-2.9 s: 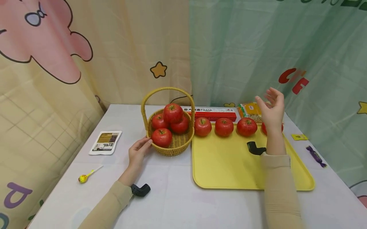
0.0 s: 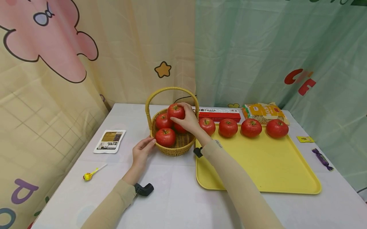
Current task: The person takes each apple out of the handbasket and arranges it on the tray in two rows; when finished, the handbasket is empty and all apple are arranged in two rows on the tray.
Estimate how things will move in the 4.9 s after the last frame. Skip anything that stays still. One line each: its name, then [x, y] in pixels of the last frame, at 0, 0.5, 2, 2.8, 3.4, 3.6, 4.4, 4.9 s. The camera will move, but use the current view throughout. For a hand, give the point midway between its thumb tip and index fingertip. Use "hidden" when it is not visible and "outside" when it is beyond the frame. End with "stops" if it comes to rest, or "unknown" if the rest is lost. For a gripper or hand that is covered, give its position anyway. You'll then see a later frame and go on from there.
red apple: [176, 113] [176, 112] [187, 131] [211, 158] stops
right hand: [173, 110] [172, 111] [184, 131] [208, 160] [208, 156] [205, 143] [178, 118] [169, 122]

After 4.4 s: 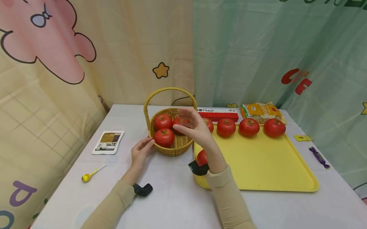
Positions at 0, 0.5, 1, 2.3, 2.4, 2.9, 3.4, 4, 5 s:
right hand: [176, 118] [167, 122] [163, 127] [160, 130] stops

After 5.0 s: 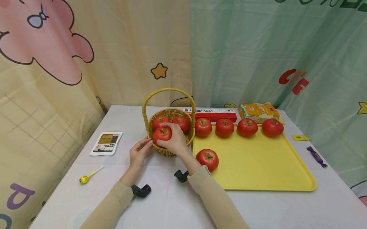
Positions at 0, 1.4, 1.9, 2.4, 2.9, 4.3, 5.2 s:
red apple: [162, 136] [235, 156] [236, 161] [231, 163] stops
right hand: [159, 132] [235, 153] [235, 158] [234, 148] [197, 123] [171, 122] [172, 129]

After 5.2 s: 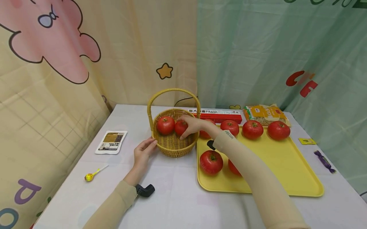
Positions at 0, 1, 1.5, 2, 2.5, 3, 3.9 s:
red apple: [182, 128] [180, 135] [180, 135] [180, 135] [180, 135] [183, 133] [273, 154]
right hand: [177, 130] [176, 132] [176, 134] [176, 134] [176, 134] [180, 132] [272, 151]

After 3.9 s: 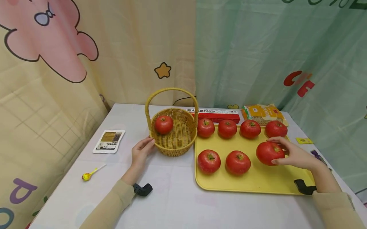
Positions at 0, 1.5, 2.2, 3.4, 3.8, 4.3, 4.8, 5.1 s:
red apple: [270, 153] [262, 164] stops
right hand: [269, 151] [263, 152] [197, 114] [161, 118] [160, 120] [160, 122] [161, 123] [162, 125]

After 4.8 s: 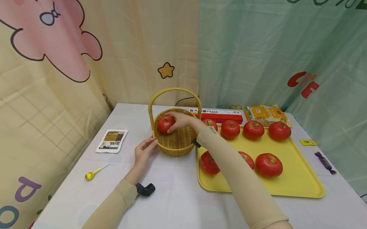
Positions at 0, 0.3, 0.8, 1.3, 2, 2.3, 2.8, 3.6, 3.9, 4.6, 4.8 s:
red apple: [166, 124] [166, 126] [166, 134] [167, 137] [168, 138] [168, 138] [168, 138] [176, 134] [198, 131] [289, 148] [296, 157]
right hand: [164, 123] [165, 125] [165, 129] [165, 134] [163, 137] [163, 137] [163, 138] [172, 134] [194, 132] [288, 145] [296, 153]

